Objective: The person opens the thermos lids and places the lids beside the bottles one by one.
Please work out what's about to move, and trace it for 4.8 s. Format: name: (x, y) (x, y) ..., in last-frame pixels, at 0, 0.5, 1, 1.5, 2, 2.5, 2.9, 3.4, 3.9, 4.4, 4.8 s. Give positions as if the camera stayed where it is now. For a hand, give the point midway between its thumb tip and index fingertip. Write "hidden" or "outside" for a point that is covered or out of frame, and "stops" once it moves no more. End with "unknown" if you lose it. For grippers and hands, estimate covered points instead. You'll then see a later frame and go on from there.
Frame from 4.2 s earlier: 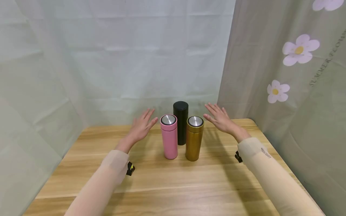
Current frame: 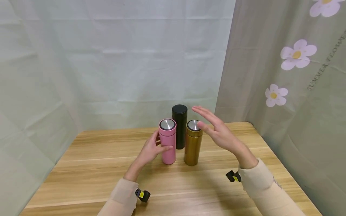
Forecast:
pink thermos bottle: (168, 148) (168, 149) (170, 148) (174, 151) (178, 154) (181, 155) stops
pink thermos lid with silver top: (168, 127) (168, 125) (171, 124) (175, 125) (179, 127) (182, 128) stops
left hand: (162, 136) (163, 137) (166, 137) (171, 140) (175, 143) (177, 144) stops

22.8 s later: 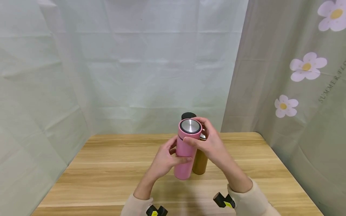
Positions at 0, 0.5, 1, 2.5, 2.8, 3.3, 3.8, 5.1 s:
pink thermos lid with silver top: (190, 129) (191, 131) (190, 130) (188, 129) (188, 128) (195, 123) (197, 123) (209, 128)
right hand: (182, 129) (183, 131) (183, 129) (181, 130) (180, 129) (186, 125) (189, 124) (203, 128)

